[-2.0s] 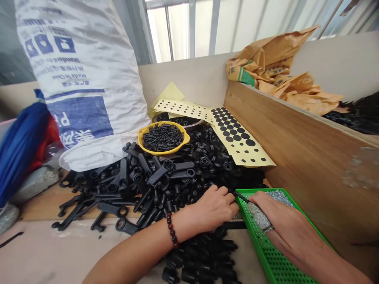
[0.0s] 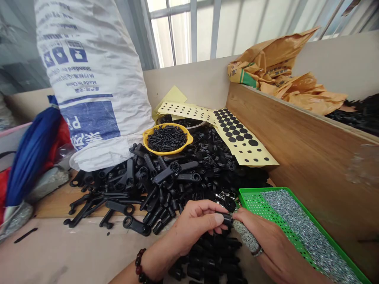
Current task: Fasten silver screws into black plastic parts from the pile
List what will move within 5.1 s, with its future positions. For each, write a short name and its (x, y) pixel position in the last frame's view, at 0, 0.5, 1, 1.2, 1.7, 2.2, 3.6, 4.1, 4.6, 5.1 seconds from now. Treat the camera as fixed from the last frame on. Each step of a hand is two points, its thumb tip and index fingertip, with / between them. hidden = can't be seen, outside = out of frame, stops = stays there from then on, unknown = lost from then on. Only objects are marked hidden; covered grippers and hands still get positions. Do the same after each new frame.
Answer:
left hand: (229, 218)/(229, 216) (227, 226)/(235, 222) (229, 223)/(238, 220) (231, 223)/(234, 218) (231, 228)/(235, 222) (231, 222)/(239, 222) (217, 206)/(217, 208) (213, 207)/(218, 205) (216, 204)/(219, 203) (225, 204)/(226, 202)
right hand: (241, 227)/(233, 236) (241, 232)/(239, 249) (241, 228)/(242, 245) (242, 233)/(240, 244) (245, 243)/(240, 251) (242, 233)/(238, 245) (239, 226)/(225, 221) (260, 229)/(245, 227) (246, 221)/(231, 220) (244, 221)/(227, 218)

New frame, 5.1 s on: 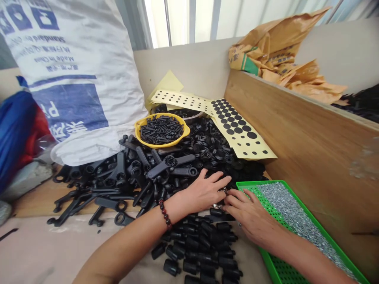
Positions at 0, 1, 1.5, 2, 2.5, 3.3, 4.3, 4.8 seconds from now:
left hand: (221, 198)/(222, 196) (199, 198)/(195, 197) (193, 246)/(195, 238) (136, 232)/(143, 222) (131, 235)/(141, 229) (130, 226)/(135, 220) (183, 168)/(186, 168) (186, 174)/(191, 171)
right hand: (240, 215)/(223, 212) (251, 219)/(226, 213) (297, 269)/(256, 247) unknown

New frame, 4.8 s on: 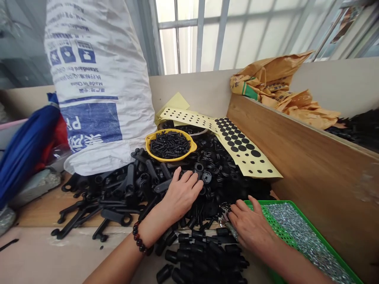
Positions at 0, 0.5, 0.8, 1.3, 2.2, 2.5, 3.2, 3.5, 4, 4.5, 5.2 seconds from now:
long silver screw: hidden hidden hidden hidden (237, 211) (239, 212) (239, 212) (238, 220) (240, 232) (242, 237) (236, 238)
round black plastic disc: hidden hidden hidden hidden hidden hidden (220, 208) (227, 218) (229, 236) (232, 241) (223, 234)
left hand: (195, 188)/(201, 185) (201, 193)/(206, 191) (227, 215)/(226, 218) (220, 215)/(219, 224) (233, 216)/(232, 217) (211, 211)/(215, 200) (226, 218)/(228, 201) (230, 233)/(234, 212) (229, 230)/(226, 223) (232, 227)/(232, 227) (233, 234)/(227, 225)
right hand: (237, 226)/(233, 225) (251, 229)/(241, 224) (250, 232)/(235, 226) (244, 224)/(243, 233) (243, 212)/(242, 225) (256, 221)/(249, 226) (258, 224)/(250, 230) (254, 231)/(250, 237) (251, 248)/(250, 253) (272, 251)/(247, 244) (263, 254)/(249, 264)

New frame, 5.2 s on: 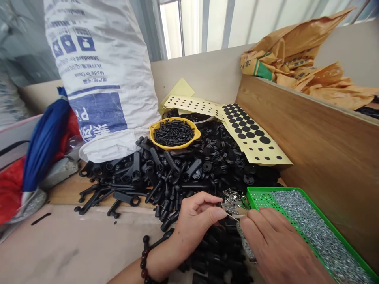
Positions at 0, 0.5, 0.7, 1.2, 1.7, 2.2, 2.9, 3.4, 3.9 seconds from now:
long silver screw: (232, 217) hidden hidden hidden (227, 224) (226, 226) (233, 232) (230, 227) (229, 233)
round black plastic disc: (220, 213) (231, 214) (226, 211) (223, 209) (225, 216) (234, 226) (240, 238) (238, 236) (241, 238)
left hand: (228, 213)/(224, 206) (238, 227)/(235, 210) (228, 220)/(234, 207) (224, 214)/(230, 208) (227, 220)/(230, 215) (233, 228)/(241, 216) (238, 238)/(247, 231) (232, 235)/(241, 235) (233, 238)/(241, 233)
right hand: (258, 231)/(243, 240) (254, 229)/(236, 231) (246, 227)/(235, 232) (249, 227)/(227, 221) (254, 236)/(234, 228) (261, 234)/(231, 221) (270, 247)/(237, 238) (272, 254)/(238, 242) (267, 248)/(238, 234)

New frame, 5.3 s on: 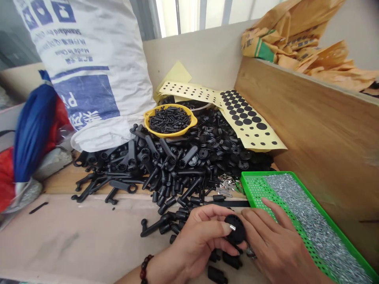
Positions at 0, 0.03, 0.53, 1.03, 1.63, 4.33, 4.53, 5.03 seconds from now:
long silver screw: (232, 227) (233, 228) (233, 259) outside outside (227, 275) hidden hidden
round black plastic disc: (235, 230) (235, 230) (233, 257) outside outside outside outside (248, 277)
black plastic sleeve: hidden hidden hidden hidden hidden (211, 279) (220, 283) (234, 275)
left hand: (235, 231)/(237, 219) (237, 233)/(239, 220) (237, 260)/(238, 244) outside outside outside/(231, 272) (222, 283)/(237, 271) (233, 270)/(247, 263)
right hand: (253, 230)/(233, 224) (254, 231)/(234, 225) (260, 258)/(233, 245) outside outside outside outside outside/(242, 273)

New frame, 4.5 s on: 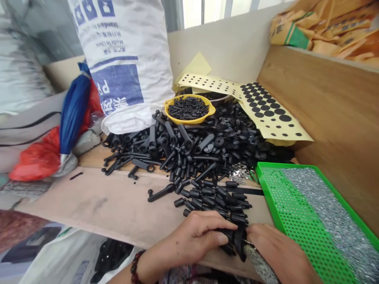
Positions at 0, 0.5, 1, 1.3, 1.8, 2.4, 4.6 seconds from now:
round black plastic disc: (242, 242) (255, 238) (265, 240) (265, 236) (265, 226) (266, 217) hidden
black plastic sleeve: (229, 237) (242, 234) (251, 234) (254, 237) (254, 222) (258, 214) hidden
left hand: (230, 237)/(244, 232) (242, 229)/(255, 227) (250, 236)/(259, 240) (244, 236)/(262, 237) (255, 223)/(262, 223) (257, 220)/(265, 216) (211, 222)/(216, 204)
right hand: (255, 259)/(245, 253) (257, 246)/(248, 239) (254, 242)/(263, 258) (248, 235)/(241, 228) (261, 226)/(260, 246) (262, 216)/(260, 237) unknown

